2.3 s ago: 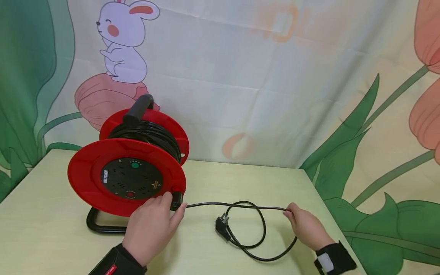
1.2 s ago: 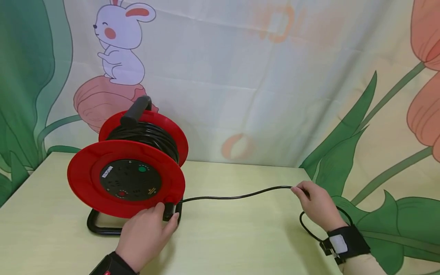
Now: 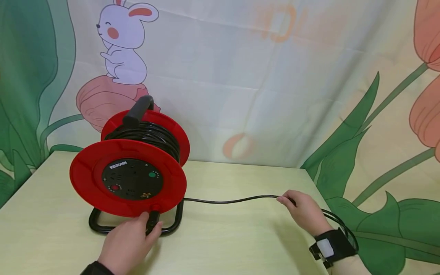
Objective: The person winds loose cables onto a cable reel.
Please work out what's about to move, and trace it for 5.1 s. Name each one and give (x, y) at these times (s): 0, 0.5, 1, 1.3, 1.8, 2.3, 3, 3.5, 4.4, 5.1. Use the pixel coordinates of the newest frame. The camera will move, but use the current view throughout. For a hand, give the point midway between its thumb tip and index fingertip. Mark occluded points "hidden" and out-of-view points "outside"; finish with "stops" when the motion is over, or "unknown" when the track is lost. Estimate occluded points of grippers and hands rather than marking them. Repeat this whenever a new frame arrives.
black power cable with plug: (256, 197) (255, 200) (254, 201) (254, 201) (255, 205) (255, 207) (255, 209) (256, 208) (250, 211) (249, 214)
left hand: (158, 217) (153, 219) (146, 219) (141, 218) (130, 214) (120, 217) (103, 211) (99, 209) (90, 199) (85, 191)
right hand: (268, 194) (265, 198) (264, 201) (268, 202) (271, 201) (272, 202) (274, 204) (276, 203) (275, 208) (265, 211)

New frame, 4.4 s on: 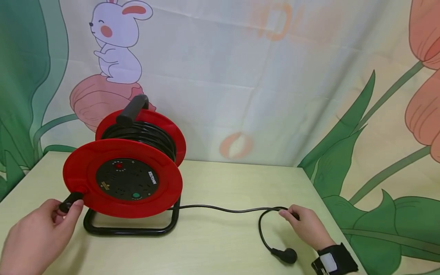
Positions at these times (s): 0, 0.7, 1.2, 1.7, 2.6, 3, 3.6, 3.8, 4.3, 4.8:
black power cable with plug: (247, 211) (246, 213) (244, 213) (237, 213) (228, 213) (224, 214) (238, 207) (248, 202) (255, 199) (257, 194)
left hand: (84, 200) (79, 192) (78, 187) (80, 180) (98, 167) (113, 164) stops
right hand: (272, 207) (262, 211) (256, 212) (248, 212) (241, 216) (239, 216) (262, 205) (275, 197) (290, 197) (296, 188)

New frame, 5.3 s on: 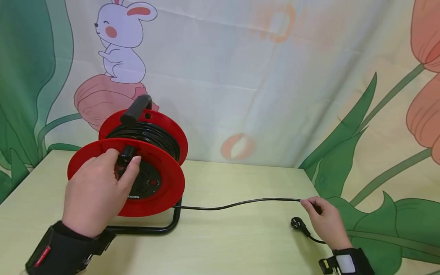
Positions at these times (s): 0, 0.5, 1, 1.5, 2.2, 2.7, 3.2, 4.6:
red cable reel: (141, 172) (129, 149) (129, 157) (129, 164) (128, 173) stops
black power cable with plug: (253, 201) (248, 204) (245, 205) (240, 205) (230, 206) stops
left hand: (136, 163) (151, 167) (160, 172) (167, 177) (177, 191) (177, 198) (174, 206) (150, 220)
right hand: (288, 196) (281, 200) (275, 203) (270, 203) (256, 203) (250, 204) (249, 205) (253, 207)

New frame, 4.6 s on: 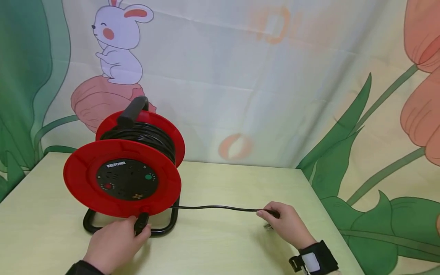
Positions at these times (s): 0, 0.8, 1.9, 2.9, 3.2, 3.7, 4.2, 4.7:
red cable reel: (125, 173) (125, 173) (127, 173) (127, 174) (127, 174) (126, 175) (130, 172) (144, 169)
black power cable with plug: (227, 208) (228, 212) (211, 214) (196, 214) (192, 213) (186, 210) (185, 207) (181, 210)
left hand: (147, 221) (134, 223) (93, 210) (78, 185) (82, 176) (95, 168) (119, 158) (133, 161)
right hand: (251, 206) (254, 209) (232, 210) (209, 209) (201, 209) (190, 206) (178, 201) (175, 205)

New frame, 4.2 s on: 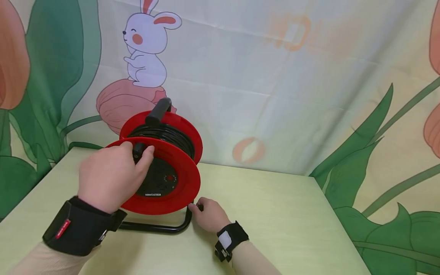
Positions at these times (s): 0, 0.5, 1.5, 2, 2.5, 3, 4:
red cable reel: (155, 171) (167, 169) (169, 166) (151, 147) (151, 166) stops
black power cable with plug: (199, 207) (195, 210) (199, 202) (166, 132) (164, 132) stops
left hand: (145, 158) (157, 160) (159, 159) (175, 165) (191, 181) (193, 189) (180, 209)

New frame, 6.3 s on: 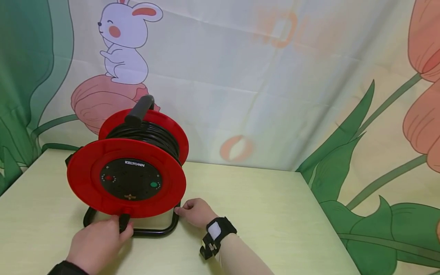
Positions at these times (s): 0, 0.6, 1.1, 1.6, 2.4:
left hand: (132, 221) (124, 220) (114, 218) (105, 211) (95, 206)

